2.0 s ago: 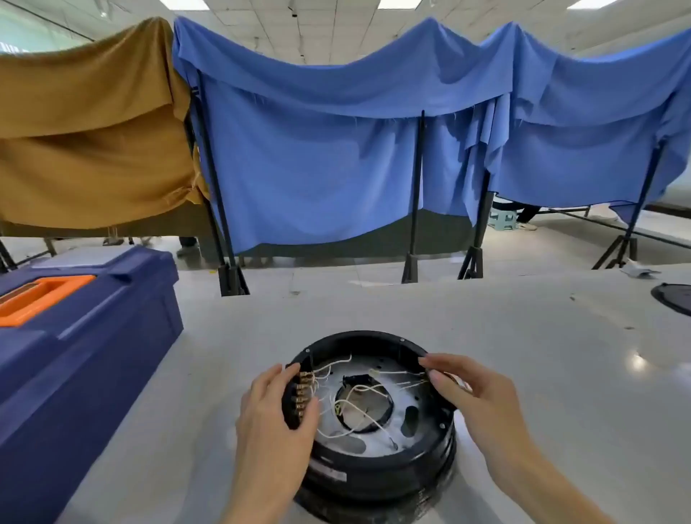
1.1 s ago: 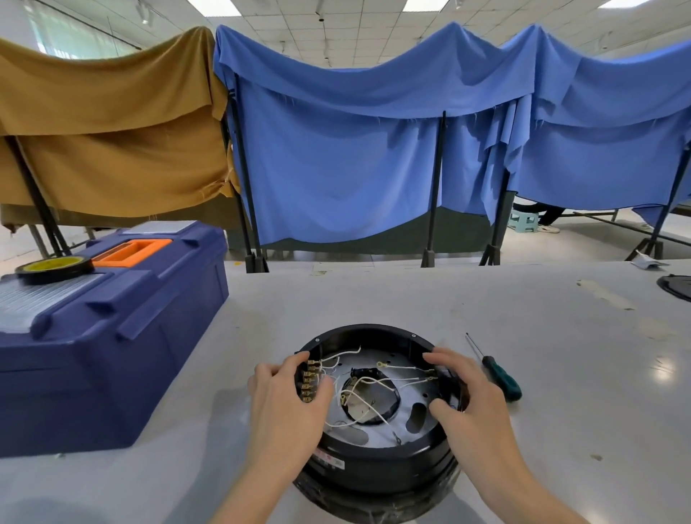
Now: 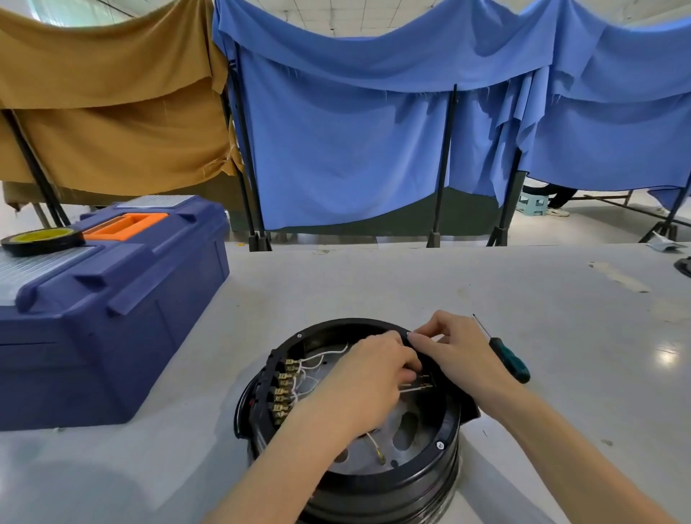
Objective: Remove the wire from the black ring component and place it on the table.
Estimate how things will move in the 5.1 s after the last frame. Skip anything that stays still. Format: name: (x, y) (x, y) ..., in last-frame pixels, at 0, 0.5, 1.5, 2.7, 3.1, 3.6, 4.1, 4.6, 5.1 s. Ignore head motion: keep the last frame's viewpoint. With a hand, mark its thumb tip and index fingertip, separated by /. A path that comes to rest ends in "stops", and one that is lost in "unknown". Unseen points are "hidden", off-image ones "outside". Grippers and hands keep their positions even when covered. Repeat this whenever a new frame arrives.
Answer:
left hand: (411, 363)/(421, 357) (396, 360)/(404, 357) (392, 368)/(390, 361) (362, 414)/(371, 398) (374, 356)/(379, 363) (391, 361)/(398, 353) (418, 366)/(415, 365) (422, 365)/(414, 366) (415, 373)/(421, 362)
right hand: (410, 334)/(414, 342) (401, 340)/(391, 334) (403, 346)/(387, 337) (402, 347)/(386, 337) (402, 345)/(388, 335) (404, 347)/(389, 337) (403, 347)/(388, 342) stops

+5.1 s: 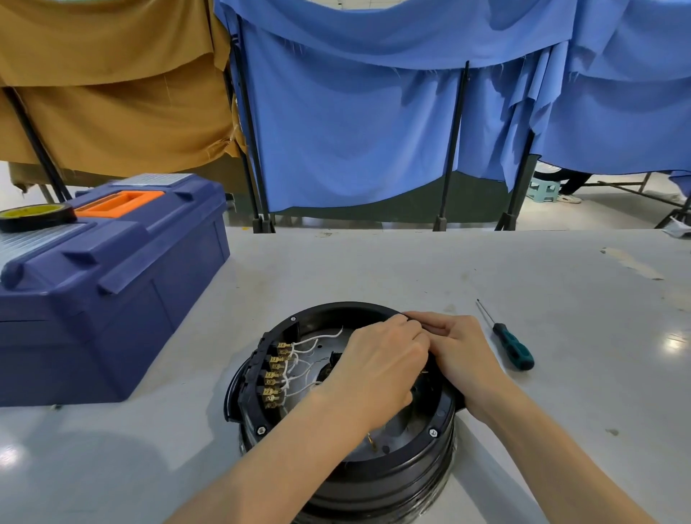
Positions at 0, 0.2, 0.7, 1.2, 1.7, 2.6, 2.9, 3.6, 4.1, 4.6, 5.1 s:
black ring-shaped appliance base: (347, 408) (346, 408) (345, 411) (345, 408) (333, 395) (333, 399) (333, 404) (331, 407) stops
short white wire with ring terminal: hidden hidden hidden (400, 347) (396, 318) (456, 331) (455, 328) (451, 320) (449, 315) stops
left hand: (415, 356)/(422, 345) (407, 359)/(417, 349) (406, 362)/(419, 356) (405, 334)/(403, 334) (397, 318)/(407, 289) (387, 335)/(397, 303) (395, 361)/(406, 361) (392, 360)/(402, 370) (386, 361)/(394, 365) (388, 356)/(397, 356) (373, 358)/(385, 358)
right hand: (408, 333)/(389, 325) (407, 334)/(390, 325) (404, 335)/(391, 327) (399, 323)/(386, 314) (396, 315)/(387, 338) (475, 314)/(473, 324) (414, 318)/(410, 317) (404, 343)/(393, 322) stops

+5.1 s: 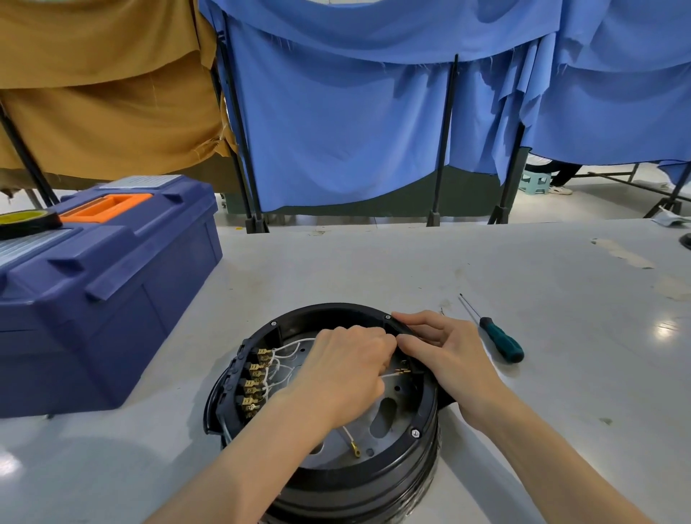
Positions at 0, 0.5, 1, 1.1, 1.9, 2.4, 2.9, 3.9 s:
black ring-shaped appliance base: (328, 408) (329, 407) (327, 409) (327, 409) (333, 408) (334, 388) (332, 388) (333, 396)
white wire with brass connector: (393, 373) (398, 370) (399, 370) (400, 371) (380, 352) (396, 324) (400, 327) hidden
left hand: (368, 356)/(380, 356) (393, 357)/(398, 362) (386, 360)/(398, 356) (386, 364)/(398, 360) (373, 347)/(383, 351) (396, 328)/(407, 310) (399, 341)/(407, 310) (420, 357)/(399, 363)
right hand: (399, 341)/(389, 319) (398, 341)/(387, 319) (396, 340)/(389, 317) (396, 339)/(390, 318) (394, 333)/(386, 313) (395, 328)/(393, 338) (396, 334)/(400, 341) (427, 307)/(415, 308)

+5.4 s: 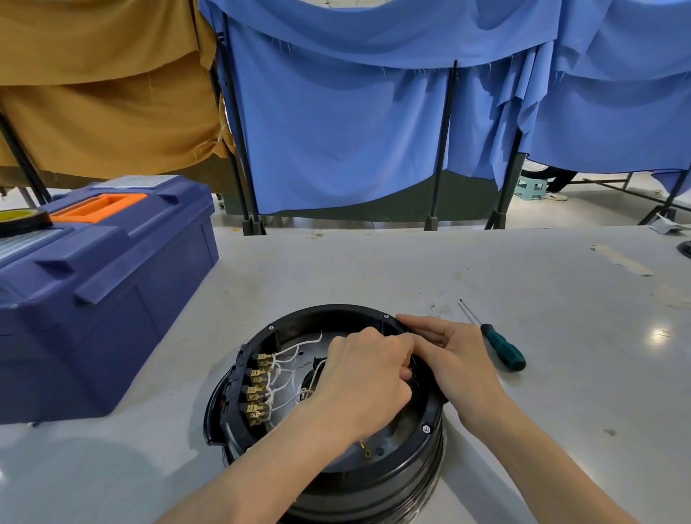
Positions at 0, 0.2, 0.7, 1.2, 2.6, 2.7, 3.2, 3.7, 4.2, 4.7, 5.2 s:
black ring-shaped appliance base: (330, 411) (330, 411) (330, 410) (351, 407) (400, 432) (403, 433) (416, 427) (418, 444) stops
white wire with several brass terminals: (276, 363) (276, 363) (276, 363) hidden (335, 381) (338, 381) (353, 380) (354, 374) (355, 375) (357, 376) (359, 371)
left hand: (394, 358)/(404, 359) (394, 355)/(402, 358) (394, 334)/(387, 340) (338, 305)/(338, 301) (331, 325)/(352, 331) (333, 323)/(354, 331) (345, 322)/(363, 327) (344, 322)/(358, 328) (354, 336)/(354, 329) stops
right hand: (405, 338)/(394, 314) (402, 337)/(396, 314) (404, 338)/(394, 316) (417, 343)/(407, 322) (336, 369)/(336, 373) (338, 369)/(340, 372) (356, 368)/(359, 372) (345, 369)/(361, 376) (347, 371)/(361, 377) (360, 375)/(369, 382) (354, 340)/(358, 343)

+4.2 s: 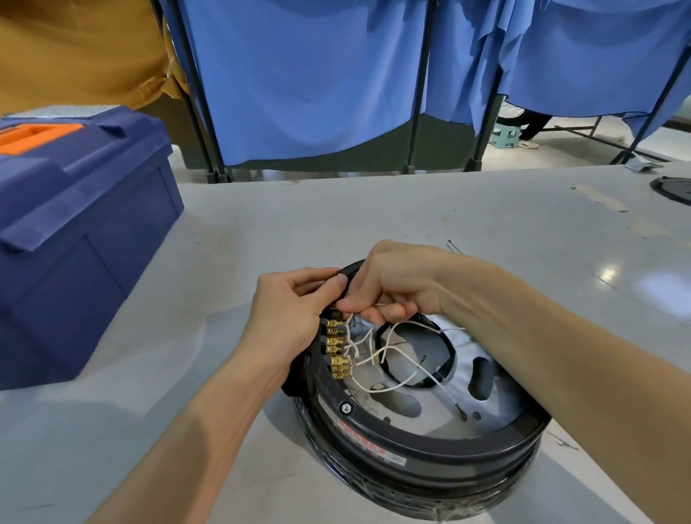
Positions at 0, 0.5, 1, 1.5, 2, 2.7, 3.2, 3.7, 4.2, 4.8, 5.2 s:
white wire with several brass terminals: (350, 319) (351, 320) (354, 313) (340, 332) (344, 335) (348, 336) (351, 338) (350, 328) (340, 330) (337, 335) (337, 338)
left hand: (347, 278)/(347, 271) (344, 276)/(344, 270) (344, 274)/(346, 272) (335, 293)/(340, 271) (337, 291)/(342, 273) (335, 293)/(335, 272) (334, 293)/(337, 270) (330, 288)/(331, 267) (332, 297)/(334, 264) stops
right hand: (342, 314)/(359, 319) (356, 317)/(368, 323) (350, 280)/(354, 283) (334, 329)/(346, 332) (341, 320)/(348, 318) (343, 325)/(352, 321) (340, 328)/(346, 328) (330, 343)/(334, 340) (325, 339)/(338, 343) (330, 338)/(337, 324) (336, 336)/(344, 329)

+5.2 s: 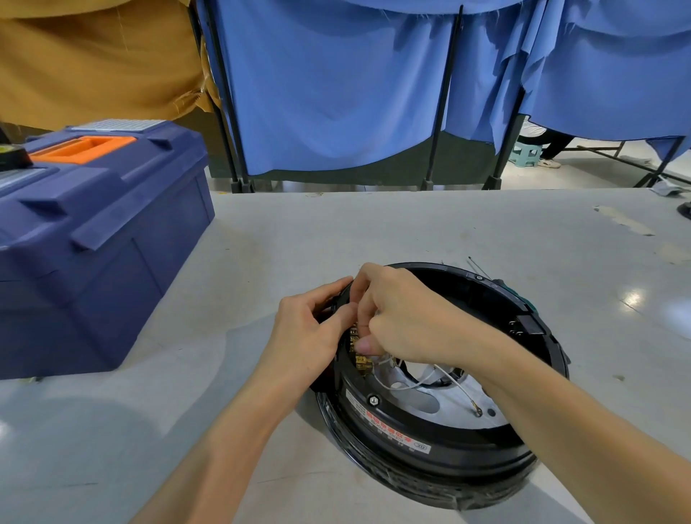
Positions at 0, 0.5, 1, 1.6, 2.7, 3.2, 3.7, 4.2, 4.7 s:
black ring-shaped appliance base: (439, 381) (439, 382) (437, 380) (436, 379) (435, 374) (431, 370) (433, 369) (434, 367) (427, 379)
white wire with several brass terminals: (361, 345) (371, 338) (373, 341) (376, 341) (456, 234) (483, 152) (399, 224) (360, 251) (360, 251)
left hand: (357, 303)/(363, 276) (356, 306)/(358, 276) (355, 302)/(352, 275) (353, 304)/(367, 281) (353, 303)/(357, 274) (348, 303)/(356, 275) (348, 304)/(358, 282) (348, 304)/(358, 282) (332, 294)/(356, 282)
right hand: (359, 343)/(368, 337) (362, 353)/(371, 350) (351, 370)/(362, 360) (353, 361)/(379, 357) (477, 201)/(470, 219) (532, 132)/(524, 143) (394, 216)/(394, 216) (388, 231)/(376, 232) (360, 317)/(359, 316)

